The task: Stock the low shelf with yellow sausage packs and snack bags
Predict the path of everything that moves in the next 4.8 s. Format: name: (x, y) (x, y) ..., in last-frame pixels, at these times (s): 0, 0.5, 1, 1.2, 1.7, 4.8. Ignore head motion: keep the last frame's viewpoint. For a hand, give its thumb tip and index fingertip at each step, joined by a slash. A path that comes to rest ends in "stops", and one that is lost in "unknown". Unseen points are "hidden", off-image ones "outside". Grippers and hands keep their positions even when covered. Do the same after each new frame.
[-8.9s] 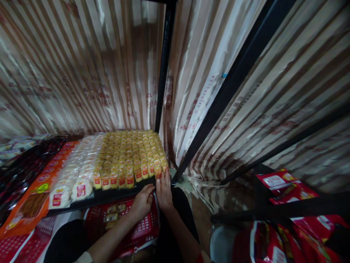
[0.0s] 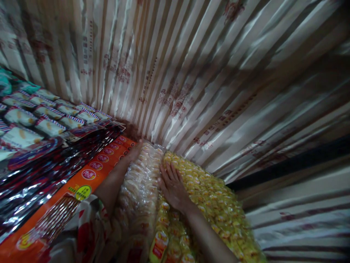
orange snack bag: (79, 191) (79, 191) (82, 182) (74, 190) (78, 193) (78, 193)
row of white snack packs: (130, 190) (125, 192) (125, 192) (125, 192) (123, 190) (124, 194)
left hand: (143, 140)/(146, 140) (127, 134)/(135, 137) (116, 125)/(127, 127) (116, 125)/(124, 126) (100, 249)/(100, 217) (137, 151)/(138, 147)
right hand: (159, 178)/(161, 166) (158, 178)/(160, 166) (158, 178)/(159, 167) (159, 176)/(160, 165) (162, 220)/(163, 193) (167, 184)/(170, 172)

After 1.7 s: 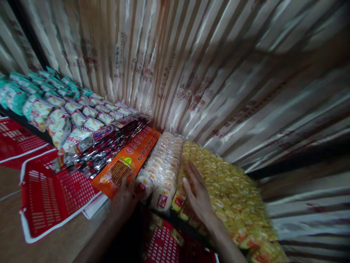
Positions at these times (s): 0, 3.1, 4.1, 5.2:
left hand: (143, 192)/(141, 176) (163, 136)/(163, 134) (155, 187)/(153, 171) (152, 187)/(152, 172)
right hand: (184, 180)/(184, 166) (187, 164)/(190, 157) (191, 163)/(194, 153) (157, 218)/(159, 199)

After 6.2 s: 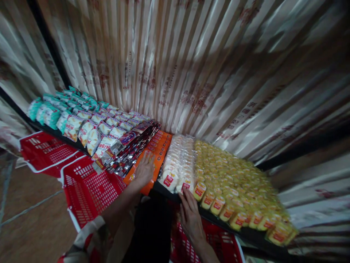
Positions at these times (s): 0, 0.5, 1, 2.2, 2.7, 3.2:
right hand: (183, 207)/(179, 193) (172, 190)/(168, 177) (149, 153)/(151, 146) (151, 146)/(154, 139) stops

